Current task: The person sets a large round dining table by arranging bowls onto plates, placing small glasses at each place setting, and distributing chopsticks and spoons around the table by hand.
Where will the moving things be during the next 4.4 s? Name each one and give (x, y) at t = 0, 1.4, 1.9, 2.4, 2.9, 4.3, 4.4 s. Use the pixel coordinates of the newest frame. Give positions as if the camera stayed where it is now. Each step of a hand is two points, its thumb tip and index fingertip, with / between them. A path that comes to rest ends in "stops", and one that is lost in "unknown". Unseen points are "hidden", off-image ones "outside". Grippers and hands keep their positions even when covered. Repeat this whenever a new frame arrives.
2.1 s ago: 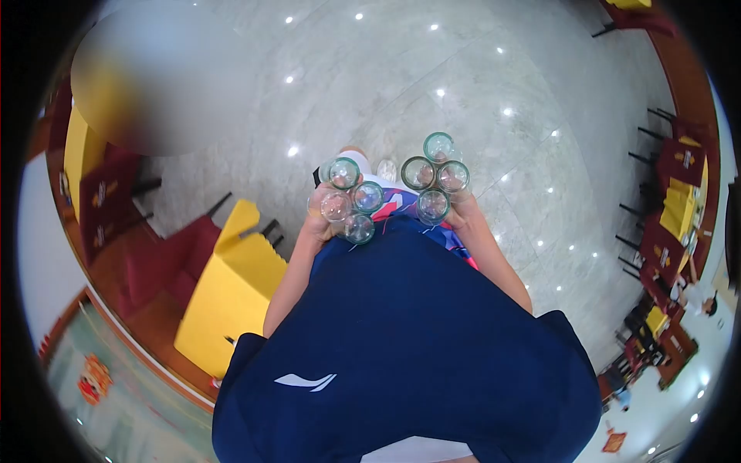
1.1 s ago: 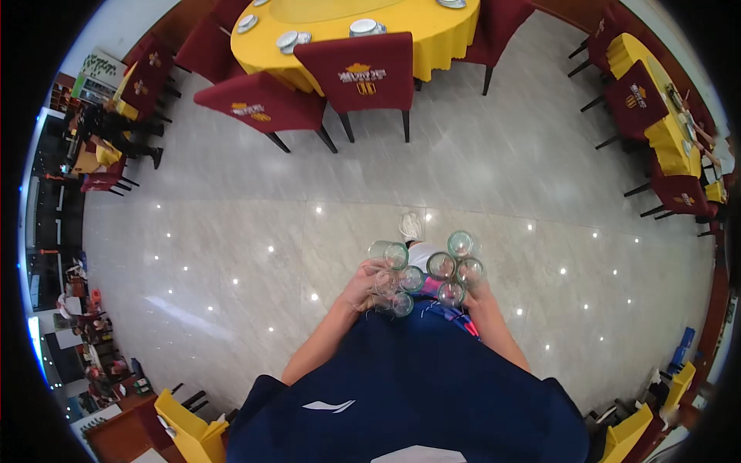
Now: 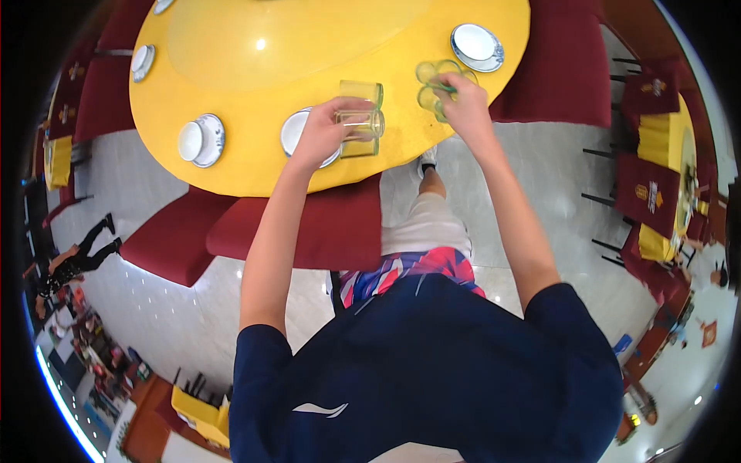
small green-tinted glass: (361, 94) hidden (380, 96) (362, 121) (312, 134) (299, 131) (299, 131)
small green-tinted glass: (360, 146) (397, 64) stops
small clear glass: (361, 123) (405, 79) (400, 79) (400, 79) (400, 79) (400, 85) (408, 85)
small green-tinted glass: (465, 79) (453, 61) (486, 62) (487, 36) (470, 42) (478, 39) (478, 39)
small dark-tinted glass: (447, 72) (438, 51) stops
small green-tinted glass: (446, 110) (442, 70) stops
small green-tinted glass: (430, 97) (422, 60) stops
left hand: (364, 119)/(369, 107) (399, 83)/(398, 68) (393, 103)/(369, 85) (375, 116)/(355, 107) (328, 130)/(301, 122) (341, 108)/(321, 93) (372, 96)/(351, 79)
right hand: (441, 92)/(438, 82) (461, 70)/(455, 50) (494, 50)/(485, 60) (490, 30)/(488, 24) (474, 46)/(470, 27) (396, 99)/(404, 86) (410, 96)/(417, 87)

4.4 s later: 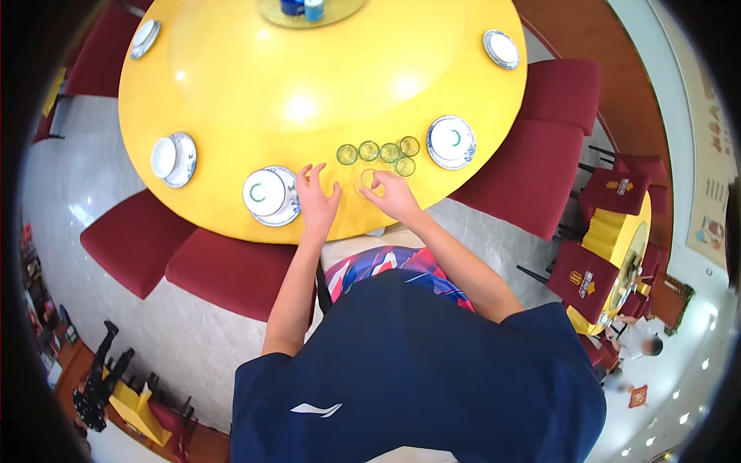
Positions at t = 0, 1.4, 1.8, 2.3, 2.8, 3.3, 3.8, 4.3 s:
small green-tinted glass: (347, 154) (344, 205) (275, 188) (161, 153) (169, 145) (165, 156) stops
small green-tinted glass: (368, 150) (368, 150) (368, 150) (368, 150) (368, 150) (368, 150) (336, 146) (364, 210)
small clear glass: (369, 179) (499, 47) stops
small dark-tinted glass: (409, 146) (409, 146) (409, 146) (409, 146) (409, 146) (432, 122) (458, 96) (466, 144)
left hand: (334, 184)/(320, 164) (348, 200)/(339, 199) (279, 183)/(270, 180) (169, 149)/(155, 146) (174, 150)/(160, 142) (344, 154)/(336, 122) (344, 152)/(327, 141) (356, 221)/(364, 201)
right hand: (368, 190)/(377, 182) (498, 54)/(498, 42) (513, 47)/(518, 34) (548, 112)/(553, 101) (478, 139)/(483, 123) (420, 146)/(409, 138) (465, 93)/(451, 92) (473, 138)/(454, 131)

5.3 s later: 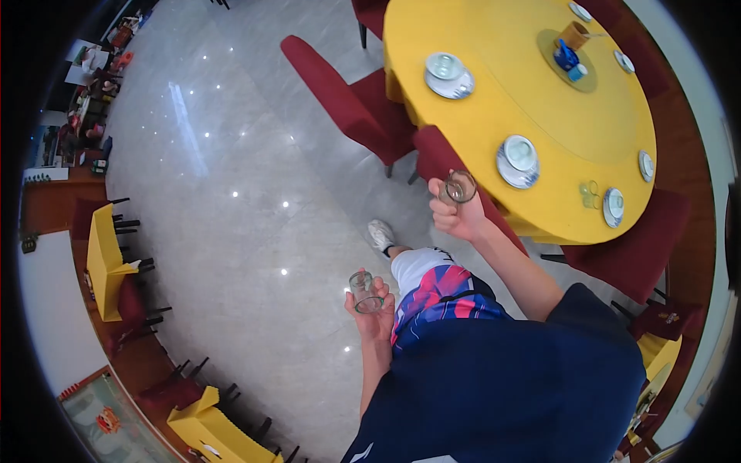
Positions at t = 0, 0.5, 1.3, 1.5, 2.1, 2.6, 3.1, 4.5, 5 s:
small green-tinted glass: (366, 292) (209, 179) outside outside outside outside outside hidden outside
small dark-tinted glass: (457, 189) (291, 70) outside outside outside stops
left hand: (342, 290)/(358, 268) (194, 176)/(209, 163) outside outside outside outside outside outside (285, 44)/(286, 47)
right hand: (455, 171)/(439, 193) (293, 54)/(273, 70) outside outside outside outside (416, 10)/(429, 15) outside outside

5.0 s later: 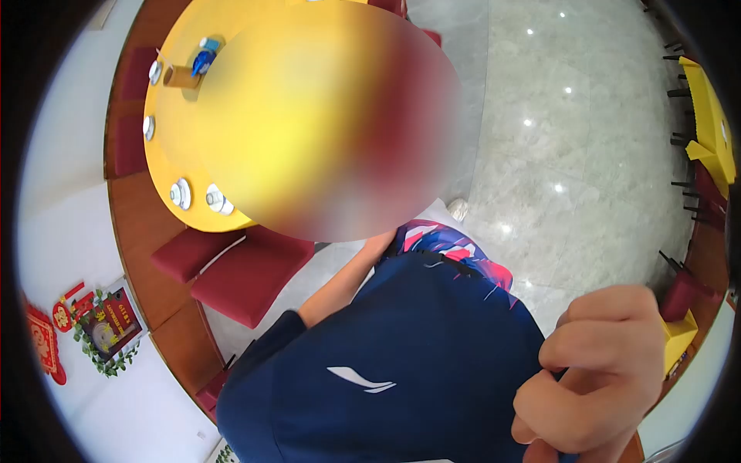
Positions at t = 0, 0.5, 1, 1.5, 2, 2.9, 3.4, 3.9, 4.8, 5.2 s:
small green-tinted glass: hidden hidden outside outside outside outside outside outside outside (146, 18)
left hand: (399, 203)/(401, 202) (396, 62)/(403, 68) outside outside outside outside outside outside outside outside

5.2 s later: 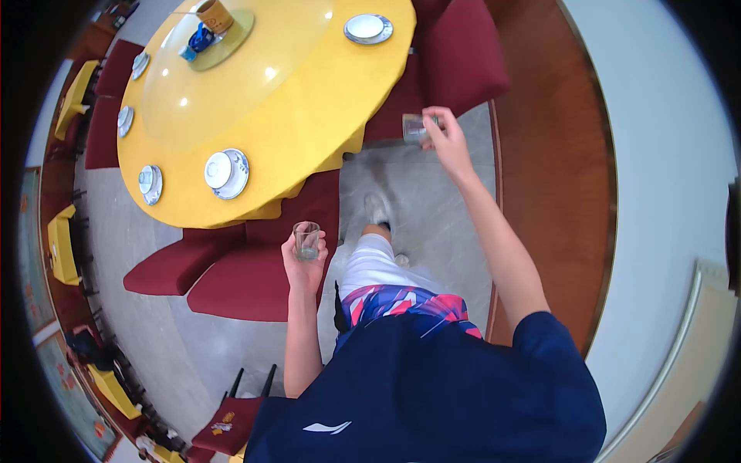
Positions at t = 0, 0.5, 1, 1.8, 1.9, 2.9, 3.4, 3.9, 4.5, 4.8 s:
small green-tinted glass: (418, 128) (381, 17) (364, 19) (381, 20) (381, 20) (381, 20) (381, 20) (381, 20) hidden hidden
small green-tinted glass: (306, 241) (305, 122) (306, 43) outside outside outside outside outside hidden hidden
left hand: (290, 234)/(307, 222) (295, 127)/(296, 130) (309, 50)/(296, 52) outside outside (381, 263)/(395, 259) (370, 367)/(370, 363) (335, 408)/(339, 404) (207, 378)/(211, 377) (130, 350)/(132, 347)
right hand: (427, 120)/(426, 116) (377, 17)/(386, 7) (368, 21)/(360, 11) (426, 8)/outside (428, 8)/outside (368, 135)/(379, 140) (288, 316)/(304, 314) (212, 395)/(218, 392) (186, 310)/(190, 312) (188, 290)/(192, 292)

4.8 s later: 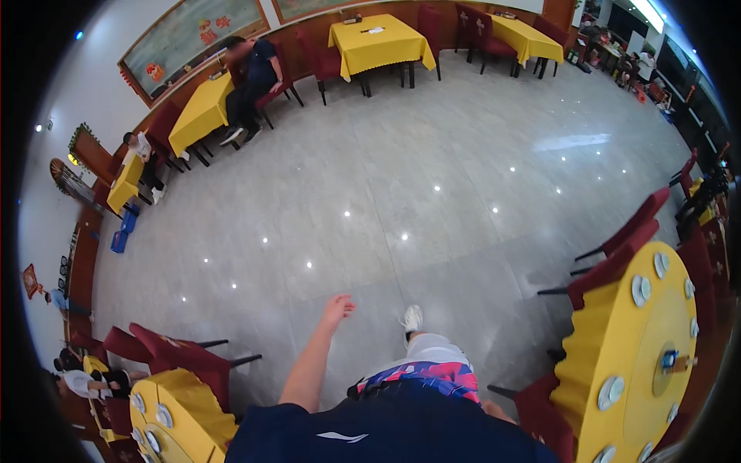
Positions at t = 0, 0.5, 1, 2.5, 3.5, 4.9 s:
left hand: (347, 297)/(350, 297) (331, 298)/(334, 302) (362, 86)/(364, 90) (384, 33)/(379, 28) (387, 36)/(385, 37) (371, 39)/(372, 41)
right hand: (474, 396)/(470, 398) (438, 165)/(436, 170) (447, 165)/(446, 170) (389, 36)/(394, 37) (388, 35)/(390, 36) (379, 37)/(381, 35)

